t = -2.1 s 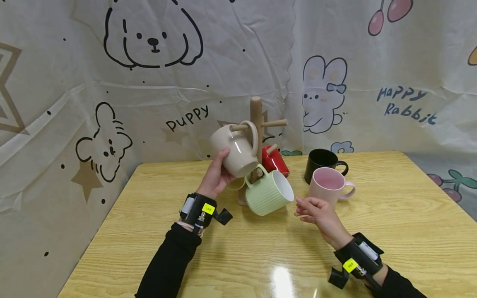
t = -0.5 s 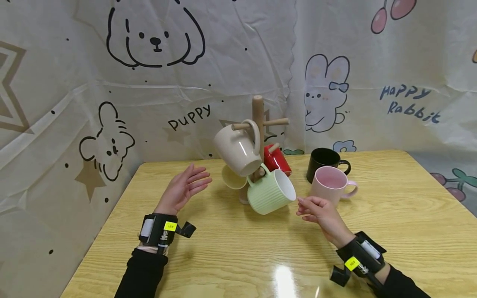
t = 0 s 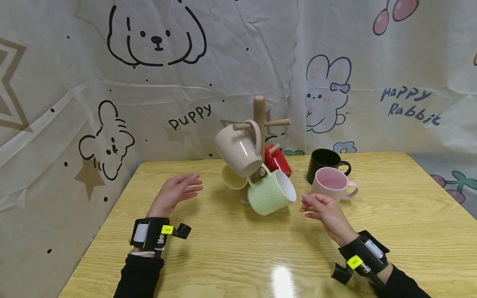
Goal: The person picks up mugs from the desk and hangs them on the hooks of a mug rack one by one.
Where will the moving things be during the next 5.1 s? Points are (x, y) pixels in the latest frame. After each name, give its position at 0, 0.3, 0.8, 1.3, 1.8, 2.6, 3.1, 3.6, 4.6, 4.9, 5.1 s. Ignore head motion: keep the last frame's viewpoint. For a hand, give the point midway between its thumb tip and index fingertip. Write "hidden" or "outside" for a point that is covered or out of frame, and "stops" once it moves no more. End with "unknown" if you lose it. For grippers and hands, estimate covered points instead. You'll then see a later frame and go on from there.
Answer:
left hand: (195, 174) (191, 186) (192, 204) (195, 206) (197, 201) stops
right hand: (296, 196) (300, 180) (284, 132) (275, 124) (272, 122) (272, 129) (262, 134) (261, 135) (305, 150) (320, 164) (329, 168)

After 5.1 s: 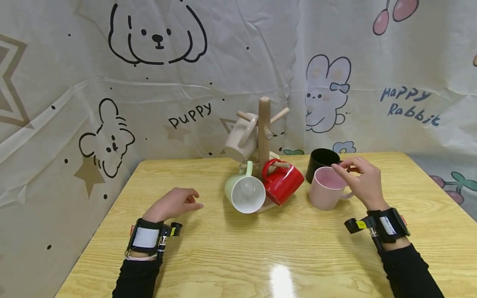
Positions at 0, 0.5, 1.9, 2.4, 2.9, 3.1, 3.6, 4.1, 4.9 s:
pink mug: (328, 188) (328, 188) (331, 182) (330, 175) (304, 182) (291, 188) (271, 203) (268, 208) (264, 208)
left hand: (198, 200) (197, 200) (197, 201) (197, 201) (198, 200) (199, 199) (200, 200) (201, 201) (228, 187)
right hand: (328, 167) (343, 169) (342, 176) (344, 168) (320, 173) (310, 177) (291, 189) (287, 195) (284, 198)

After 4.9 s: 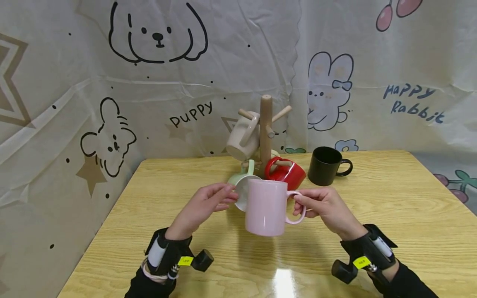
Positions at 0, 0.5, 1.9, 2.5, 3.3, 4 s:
pink mug: (266, 207) (261, 212) (249, 164) (247, 156) (257, 157) (262, 158)
left hand: (230, 186) (257, 197) (240, 156) (239, 147) (250, 153) (250, 158)
right hand: (286, 197) (281, 199) (306, 177) (302, 180) (296, 185) (294, 186)

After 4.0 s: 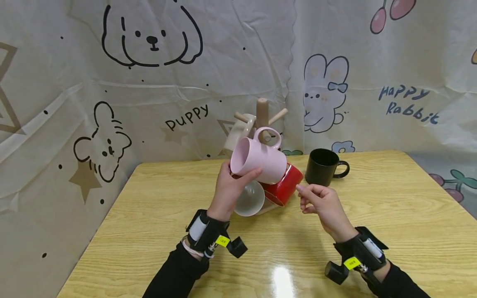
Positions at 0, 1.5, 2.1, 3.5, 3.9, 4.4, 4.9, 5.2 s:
wooden mug rack: (262, 123) (262, 123) (262, 123) (263, 128) (270, 133) (270, 146) (264, 153) (260, 153)
beige mug: (237, 132) (237, 132) (237, 132) (239, 133) (247, 130) (280, 136) (282, 126) (283, 127)
pink mug: (259, 161) (259, 160) (259, 160) (259, 161) (256, 161) (248, 155) (240, 145) (237, 141)
left hand: (246, 161) (199, 189) (195, 199) (203, 202) stops
right hand: (291, 189) (312, 181) (300, 166) (271, 116) (282, 120) (284, 126) (273, 131) (267, 133)

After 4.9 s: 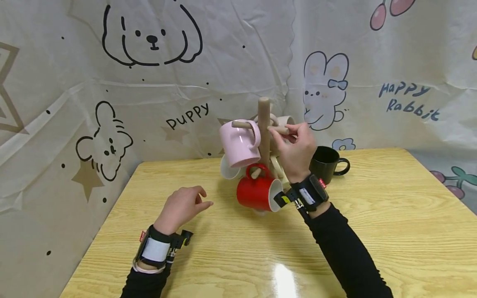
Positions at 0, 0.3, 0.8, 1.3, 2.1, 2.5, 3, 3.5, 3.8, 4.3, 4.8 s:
wooden mug rack: (265, 151) (260, 151) (256, 149) (252, 146) (253, 156) stops
beige mug: (282, 124) (283, 125) (289, 138) (287, 146) (280, 148) stops
right hand: (273, 129) (267, 131) (255, 135) (249, 138) (267, 145) (299, 153) (304, 163) (342, 151) (341, 159) (335, 163) (335, 169)

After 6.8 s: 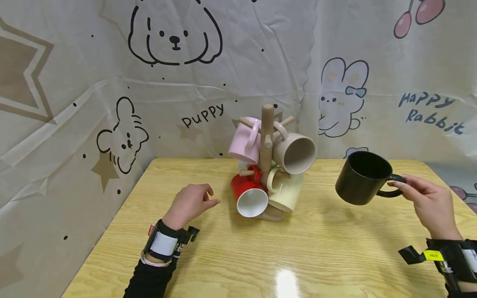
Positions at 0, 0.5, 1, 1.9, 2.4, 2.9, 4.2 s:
black mug: (363, 178) (347, 196) (315, 216) (265, 219) (264, 225) (265, 222) (262, 222)
left hand: (212, 198) (212, 198) (213, 199) (214, 199) (218, 196) (250, 195) (259, 204)
right hand: (385, 178) (367, 193) (338, 206) (291, 209) (287, 210) (288, 209) (292, 199)

